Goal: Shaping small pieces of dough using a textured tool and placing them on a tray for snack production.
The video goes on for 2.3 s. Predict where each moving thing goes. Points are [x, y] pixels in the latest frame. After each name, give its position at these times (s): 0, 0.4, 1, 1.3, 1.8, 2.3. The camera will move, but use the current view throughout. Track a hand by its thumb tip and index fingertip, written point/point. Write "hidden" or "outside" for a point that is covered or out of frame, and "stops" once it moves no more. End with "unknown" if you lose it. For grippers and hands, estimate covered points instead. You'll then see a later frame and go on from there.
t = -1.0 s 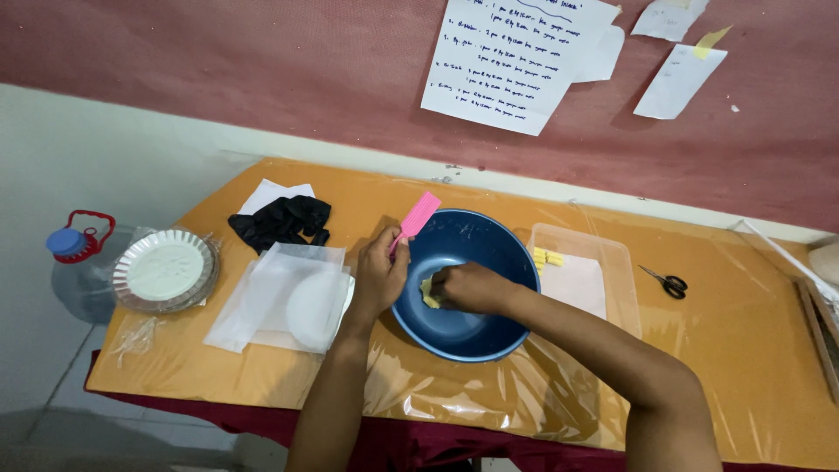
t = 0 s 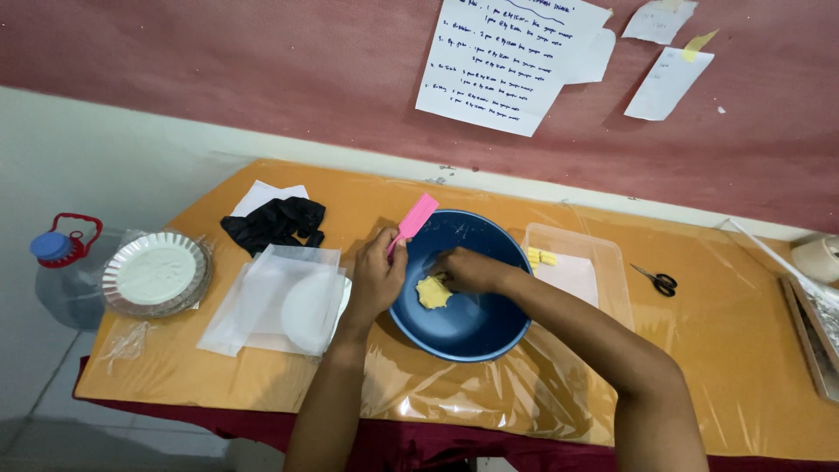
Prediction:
pink ridged plastic paddle: [417, 216] [417, 217] [431, 240] [432, 247] [429, 240] [427, 239]
left hand: [400, 239]/[407, 243] [401, 239]/[406, 244] [435, 288]/[415, 264] [434, 288]/[426, 273] [435, 275]/[418, 248] [433, 263]/[431, 252]
right hand: [442, 286]/[428, 279] [441, 280]/[433, 272] [450, 280]/[444, 265] [451, 281]/[445, 270] [473, 254]/[470, 245] [453, 281]/[458, 286]

